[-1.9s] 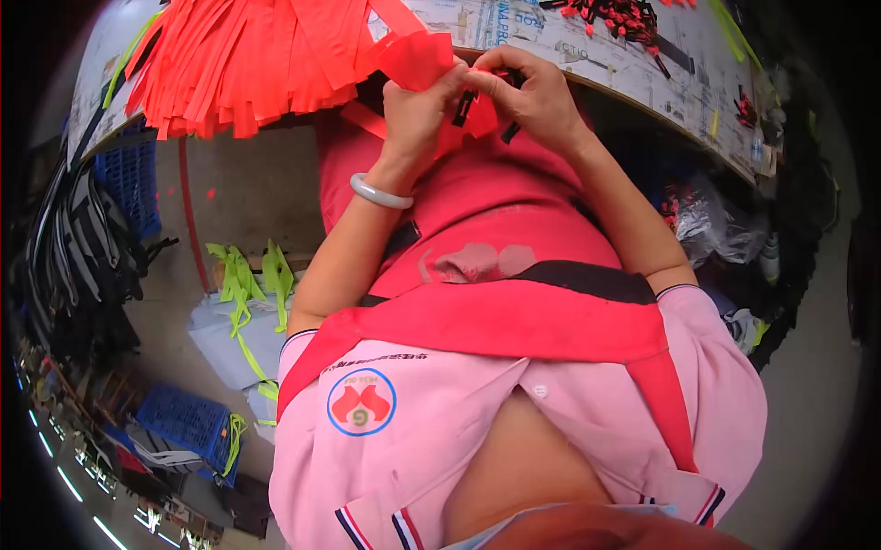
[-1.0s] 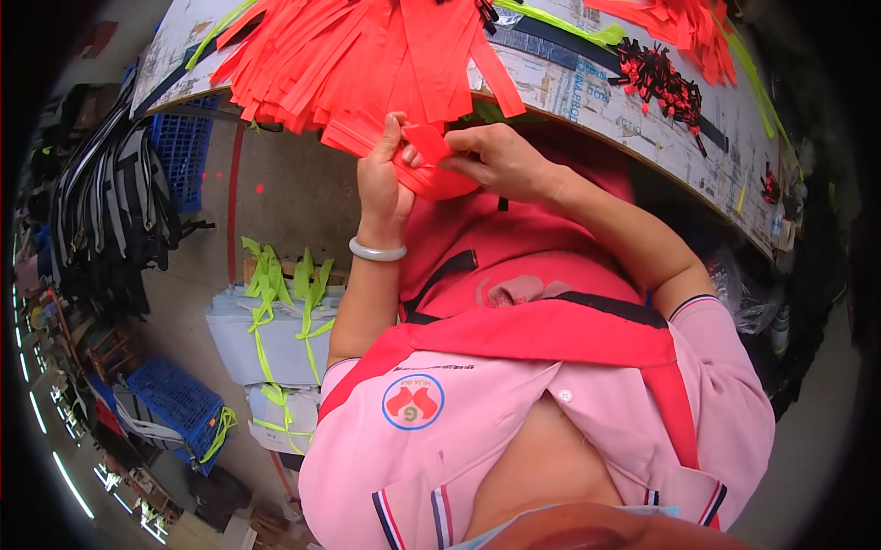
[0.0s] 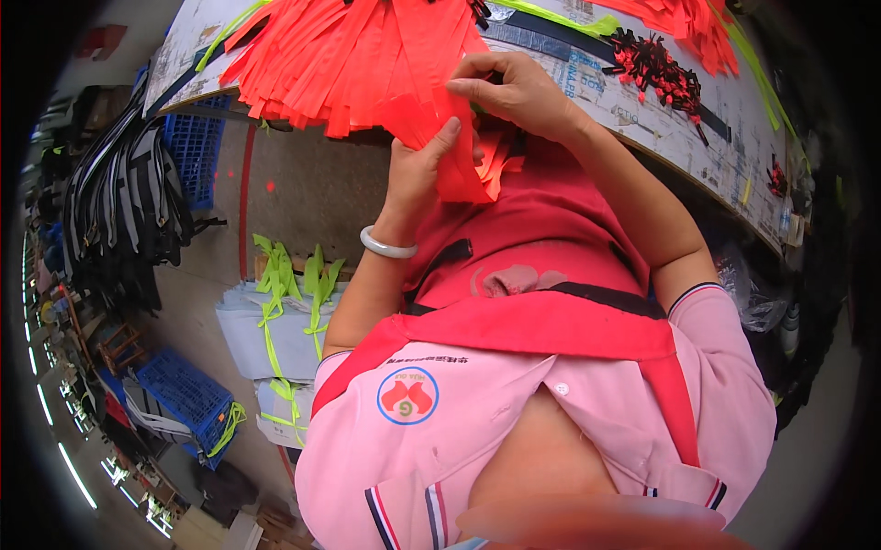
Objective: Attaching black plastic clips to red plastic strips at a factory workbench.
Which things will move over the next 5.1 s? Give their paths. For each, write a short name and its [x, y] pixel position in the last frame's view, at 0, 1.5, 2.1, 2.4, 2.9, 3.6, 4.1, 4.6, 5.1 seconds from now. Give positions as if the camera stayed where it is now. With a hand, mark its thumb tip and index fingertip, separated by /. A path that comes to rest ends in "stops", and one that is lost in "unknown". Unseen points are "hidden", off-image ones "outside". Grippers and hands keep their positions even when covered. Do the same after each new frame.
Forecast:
bundle of red strips: [429, 132] [472, 102] [476, 97] [489, 103] [442, 101] [437, 95] [441, 100] [450, 107] [440, 108]
red strip: [461, 124] [495, 185] [491, 195] stops
black clip with red tip: hidden hidden hidden hidden [497, 115] [522, 110] [521, 111] [503, 106] [519, 112]
left hand: [455, 120]/[467, 117] [499, 107]/[500, 103] [505, 114]/[511, 113] [510, 120]/[513, 122] [485, 110]/[488, 104] [480, 105]/[485, 95] [489, 110]/[492, 101] stops
right hand: [451, 89]/[450, 91] [509, 108]/[506, 112] [507, 86]/[491, 112] [502, 97]/[489, 120] [499, 109]/[489, 117] [502, 110]/[494, 101] [510, 116]/[501, 99] [505, 109]/[499, 99] [525, 95]/[508, 97]

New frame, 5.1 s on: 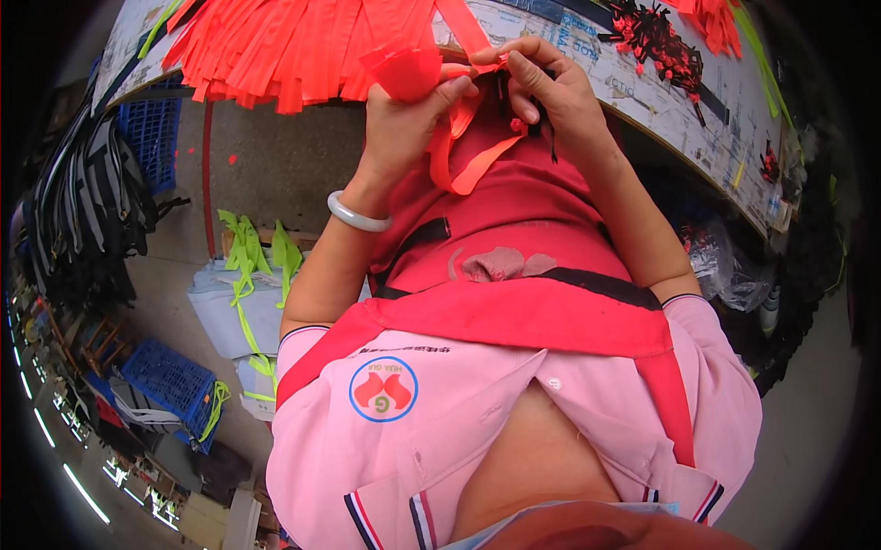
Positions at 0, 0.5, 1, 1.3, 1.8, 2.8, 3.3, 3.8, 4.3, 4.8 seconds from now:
bundle of red strips: [407, 76] [421, 80] [433, 92] [429, 95] [399, 83] [390, 76] [393, 78] [397, 86] stops
red strip: [467, 179] [465, 183] [465, 184] [464, 186] [464, 182] [438, 136] [441, 143] [442, 152] stops
handful of black clips with red tips: [542, 132] [530, 148] [527, 152] [528, 162] [552, 151] [554, 156] [551, 148] [556, 145] [554, 157] [548, 152]
black clip with red tip: [502, 82] hidden hidden hidden [486, 99] [461, 121] [469, 126] [463, 142] stops
left hand: [462, 82]/[467, 69] [471, 89]/[475, 76] [475, 99]/[474, 88] [469, 101]/[467, 88] [455, 86]/[461, 78] [442, 88]/[456, 80] [445, 93]/[457, 88] [448, 108]/[460, 104] stops
right hand: [511, 63]/[489, 64] [490, 88]/[487, 74] [489, 87]/[489, 73] [492, 95]/[484, 81] [517, 73]/[507, 66] [480, 96]/[479, 94] [481, 94]/[481, 96] [479, 99]/[481, 102] [477, 118]/[478, 118] [472, 112]/[477, 113]

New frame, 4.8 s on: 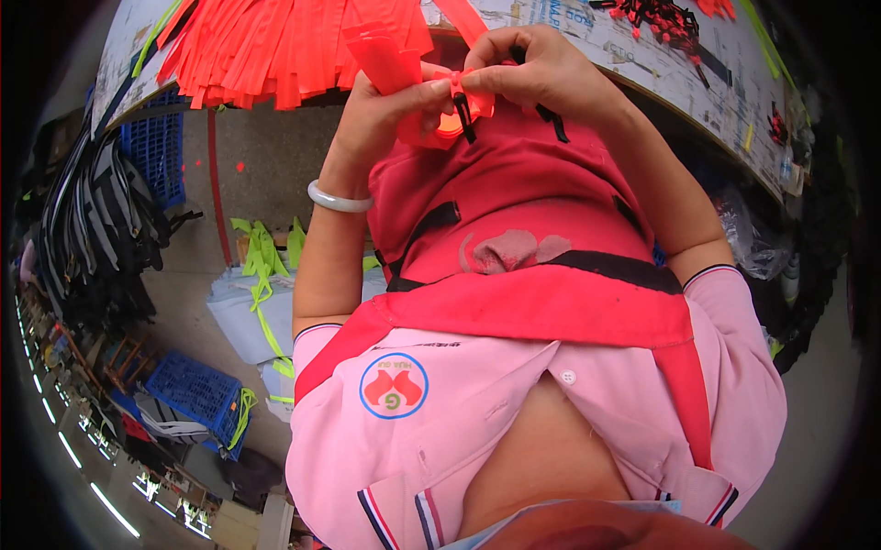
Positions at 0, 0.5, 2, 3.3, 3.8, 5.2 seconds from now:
bundle of red strips: [391, 69] [399, 81] [420, 91] [437, 58] [526, 113] [427, 136]
red strip: [445, 133] [450, 121] [454, 123] [460, 122] [537, 102] outside
handful of black clips with red tips: [553, 120] [526, 138] [525, 151] [552, 127] hidden hidden
black clip with red tip: [464, 113] [473, 99] [468, 109] [497, 99] [539, 74] outside
left hand: [443, 84]/[456, 78] [449, 87]/[454, 71] [465, 89]/[466, 81] [489, 75]/[488, 71] [527, 63]/[538, 65] [382, 84]/[392, 77]
right hand: [471, 86]/[476, 88] [465, 81]/[463, 64] [468, 90]/[471, 76] [503, 71]/[503, 72] [539, 40]/[544, 44] outside

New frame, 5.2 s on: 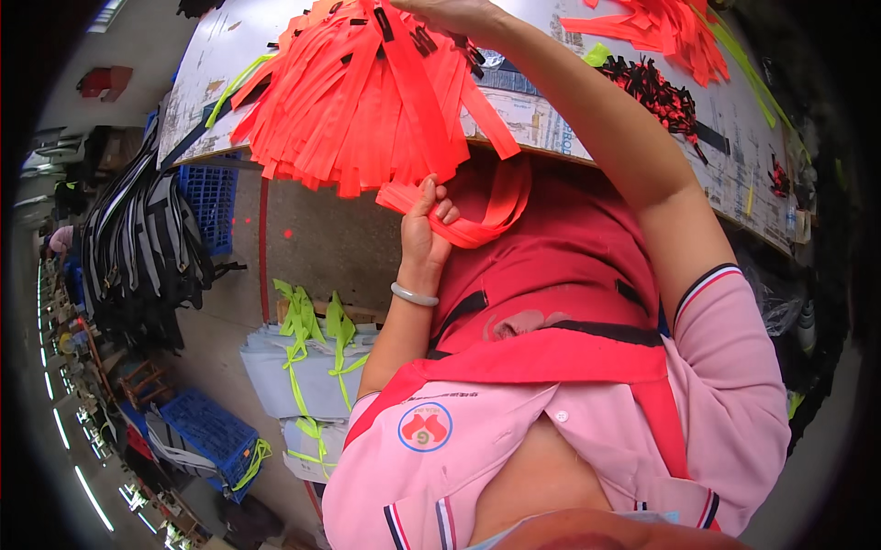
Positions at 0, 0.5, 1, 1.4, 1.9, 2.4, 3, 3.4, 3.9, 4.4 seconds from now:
bundle of red strips: [461, 231] [446, 186] [477, 217] [495, 193] [493, 160] [488, 151] [495, 155] [525, 162] [452, 160] [451, 161]
red strip: hidden [497, 217] [476, 159] [506, 147] [513, 208] [511, 201] [514, 203] [521, 217] [493, 206] [486, 208]
handful of black clips with red tips: hidden hidden [535, 177] [577, 191] hidden hidden hidden [571, 152] [557, 202] [546, 204]
left hand: [425, 184]/[433, 177] [474, 178]/[481, 174] [445, 159]/[484, 176] [497, 154]/[498, 143] [520, 170]/[516, 173] [521, 164]/[516, 169] [519, 160]/[519, 165] [545, 184]/[545, 179] [493, 157]/[496, 150] [483, 153]/[492, 154]
right hand: outside/[402, 6] [467, 165]/[458, 161] [497, 144]/[492, 147] [518, 132]/[516, 137] [529, 165]/[533, 173] [527, 160]/[536, 172] [532, 146]/[535, 159] [541, 89]/[537, 103] [509, 149]/[497, 165] [503, 156]/[499, 166]

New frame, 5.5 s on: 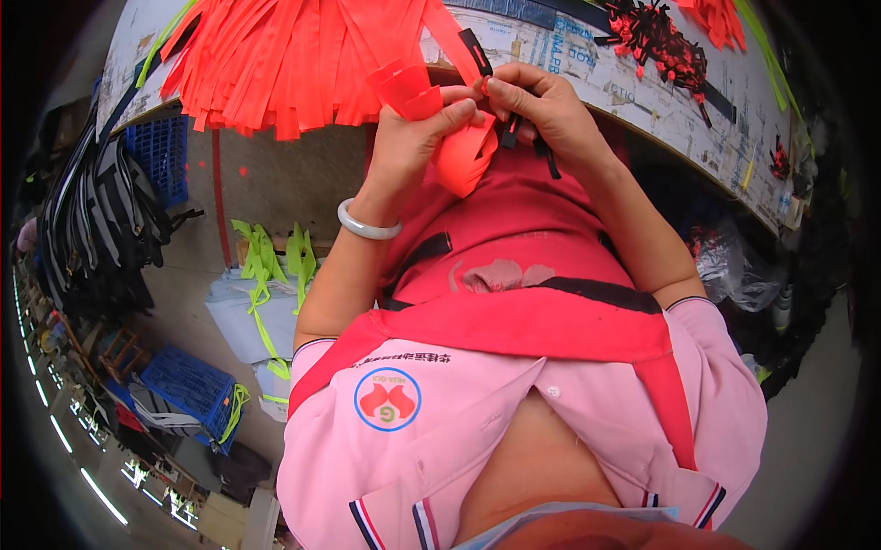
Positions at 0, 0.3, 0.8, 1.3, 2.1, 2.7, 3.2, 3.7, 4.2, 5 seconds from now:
bundle of red strips: [413, 95] [412, 97] [432, 100] [428, 105] [421, 110] [411, 110] [414, 121] [412, 119] [385, 130] [409, 137]
red strip: [464, 159] [464, 159] [466, 165] [459, 169] [454, 175] [452, 177] [450, 182] [452, 181] [447, 172] [452, 181]
handful of black clips with red tips: [542, 148] [542, 151] [538, 151] [532, 155] [528, 163] [524, 168] [523, 171] [523, 169] [523, 163] [549, 183]
black clip with red tip: [476, 56] [472, 62] [462, 74] [460, 99] [449, 107] [453, 107] [455, 119] [479, 151] [439, 132] hidden
left hand: [467, 107]/[473, 89] [467, 110]/[469, 82] [477, 118]/[472, 83] [472, 125]/[475, 98] [467, 133]/[467, 125] [459, 133]/[456, 103] [463, 147]/[462, 121] [458, 135]/[463, 129] [443, 130]/[446, 117] [459, 142]/[460, 130]
right hand: [495, 81]/[481, 92] [495, 90]/[484, 97] [488, 97]/[481, 103] [485, 110]/[477, 118] [475, 122]/[471, 128] [475, 119]/[471, 127] [467, 133]/[470, 135] [469, 124]/[464, 121] [482, 127]/[471, 120] [504, 152]/[499, 142]

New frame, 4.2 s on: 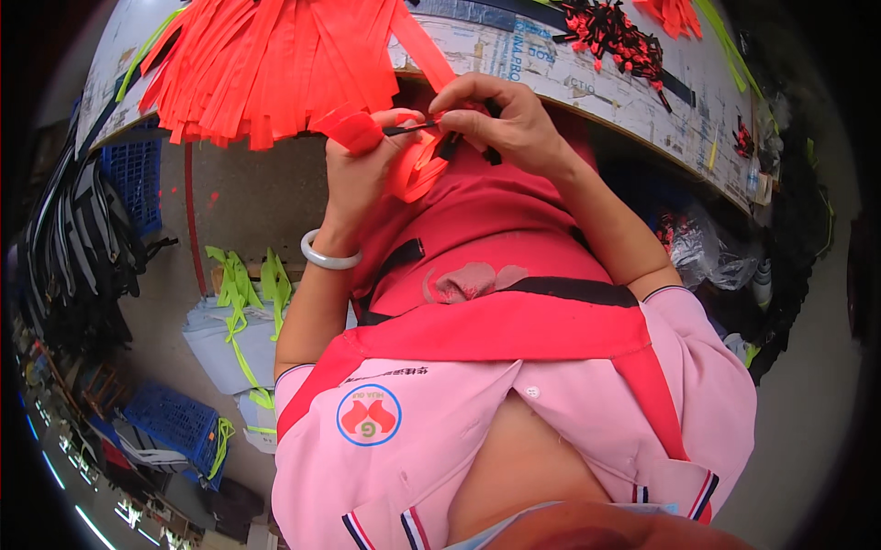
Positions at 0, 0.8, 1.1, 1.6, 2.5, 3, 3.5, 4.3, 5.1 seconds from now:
bundle of red strips: [355, 132] [378, 139] [398, 141] [407, 150] [379, 142] [367, 138] [379, 136] [373, 106] [361, 107]
red strip: [417, 168] [422, 179] [432, 178] [436, 181] [413, 194] [411, 189] [420, 184] [421, 160] [414, 152]
handful of black clips with red tips: [490, 151] [517, 172] [516, 175] [512, 179] [504, 158] [500, 151] [570, 104] [525, 115] [522, 160]
black clip with red tip: hidden [467, 168] [466, 168] [457, 174] [445, 174] [437, 167] [446, 166] [453, 137] [443, 141]
left hand: [411, 128]/[414, 116] [427, 140]/[427, 130] [446, 145]/[447, 137] [447, 149]/[449, 139] [423, 152]/[427, 141] [414, 146]/[418, 136] [423, 143]/[428, 135] [427, 112]/[432, 102] [415, 111]/[426, 106]
right hand: [449, 120]/[438, 116] [471, 146]/[465, 139] [468, 137]/[461, 132] [463, 134]/[458, 136] [474, 115]/[472, 107] [471, 139]/[471, 141] [557, 52]/[561, 76] [488, 70]/[476, 80] [460, 102]/[453, 104]

